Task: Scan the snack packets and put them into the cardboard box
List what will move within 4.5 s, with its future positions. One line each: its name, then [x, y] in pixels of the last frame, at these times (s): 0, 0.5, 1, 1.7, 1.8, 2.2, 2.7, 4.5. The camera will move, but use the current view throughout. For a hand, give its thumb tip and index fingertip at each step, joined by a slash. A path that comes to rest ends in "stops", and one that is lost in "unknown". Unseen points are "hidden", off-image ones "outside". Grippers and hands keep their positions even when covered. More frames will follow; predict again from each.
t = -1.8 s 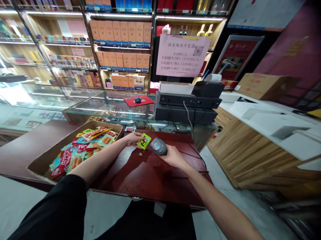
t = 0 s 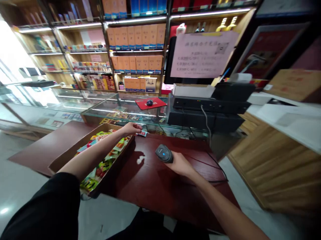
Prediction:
handheld barcode scanner: [165, 154] [174, 158] [185, 161] [182, 163] [183, 163] [181, 162] [153, 165] hidden
shallow cardboard box: [93, 159] [93, 159] [93, 159] [93, 159] [93, 159] [93, 159] [93, 159] [115, 171]
blue snack packet: [142, 133] [148, 132] [166, 147] [166, 144] [166, 145] [165, 145] [109, 138] [120, 151]
pile of assorted snack packets: [100, 160] [100, 160] [100, 160] [100, 160] [100, 160] [100, 160] [100, 160] [114, 170]
left hand: [142, 133]/[141, 130] [148, 139]/[149, 136] [166, 147]/[165, 147] [169, 146]/[165, 142] [168, 146]/[164, 141] [166, 147]/[163, 142] [111, 138]/[107, 133] unknown

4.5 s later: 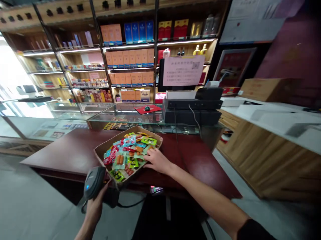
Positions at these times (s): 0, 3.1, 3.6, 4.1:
handheld barcode scanner: hidden [135, 127] [137, 130] [139, 133]
shallow cardboard box: [128, 155] [181, 126] [176, 129] [174, 126]
pile of assorted snack packets: [128, 153] [178, 121] [172, 132] hidden
right hand: [143, 168]/[144, 161] [209, 129]/[210, 137] [197, 129]/[196, 127] [197, 124]/[189, 126]

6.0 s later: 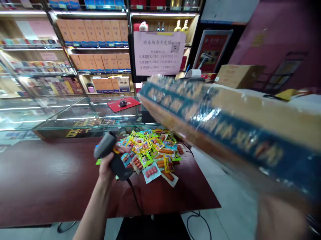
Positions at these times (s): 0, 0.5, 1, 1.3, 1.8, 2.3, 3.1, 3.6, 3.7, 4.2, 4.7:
handheld barcode scanner: [109, 150] [162, 161] [178, 147] [156, 144] [136, 142] [114, 133] [129, 144] [138, 153] [140, 155] [144, 157] [110, 156]
shallow cardboard box: hidden hidden [235, 203] [200, 182] [189, 173] [192, 177] stops
blue packet of red sausages: hidden hidden hidden hidden [147, 143] [145, 142] [167, 138] [172, 145] [172, 144] [173, 145] [181, 178]
left hand: [113, 154]/[121, 153] [166, 163]/[171, 171] [181, 148]/[184, 151] [158, 145]/[161, 147] [142, 145]/[144, 146] [120, 138]/[117, 143] [136, 150]/[130, 156] unknown

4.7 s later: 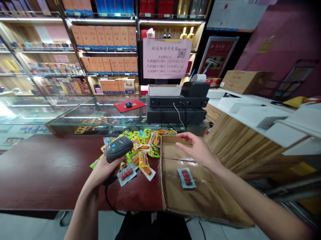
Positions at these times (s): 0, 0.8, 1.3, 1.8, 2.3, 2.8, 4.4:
handheld barcode scanner: [118, 151] [79, 163] [111, 154] [123, 150] [139, 149] [172, 153] [96, 156]
yellow snack packet: hidden hidden hidden [135, 137] [159, 139] [196, 151] hidden
left hand: [125, 157]/[121, 164] [89, 167]/[86, 176] [117, 158]/[113, 166] [128, 154]/[126, 162] [144, 155]/[138, 163] [176, 162]/[170, 166] [103, 161]/[98, 170]
right hand: [177, 143]/[177, 137] [134, 142]/[132, 137] [135, 144]/[135, 140] [136, 144]/[134, 139] [159, 139]/[161, 137] [195, 151]/[197, 149] [124, 149]/[125, 142]

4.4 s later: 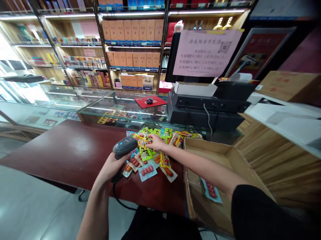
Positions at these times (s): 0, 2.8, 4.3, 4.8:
handheld barcode scanner: [125, 149] [166, 154] [169, 151] [203, 160]
yellow snack packet: [144, 140] [203, 169] stops
green sausage snack packet: hidden [182, 154] [193, 147] [229, 163]
left hand: [132, 155]/[126, 163] [171, 164]/[165, 166] [174, 160]/[167, 164] [208, 172]/[200, 169]
right hand: [146, 146]/[147, 139] [192, 149]/[193, 145] [198, 149]/[203, 148] [242, 169]/[251, 169]

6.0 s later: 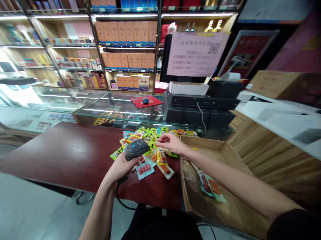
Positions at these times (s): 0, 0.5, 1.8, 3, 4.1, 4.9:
handheld barcode scanner: [136, 150] [124, 153] [173, 152] [192, 156] [141, 150] [137, 150]
green snack packet: hidden [147, 149] [198, 150] [214, 155] [192, 150] [192, 150]
yellow-orange snack packet: [161, 157] [161, 157] hidden hidden [163, 158] [156, 146]
left hand: [141, 157]/[137, 164] [128, 159]/[128, 156] [178, 160]/[174, 160] [196, 165]/[192, 162] [146, 156]/[144, 155] [141, 157]/[137, 160]
right hand: [156, 145]/[160, 142] [148, 148]/[147, 144] [203, 152]/[203, 148] [220, 158]/[220, 153] [162, 163]/[162, 152] [155, 150]/[154, 145]

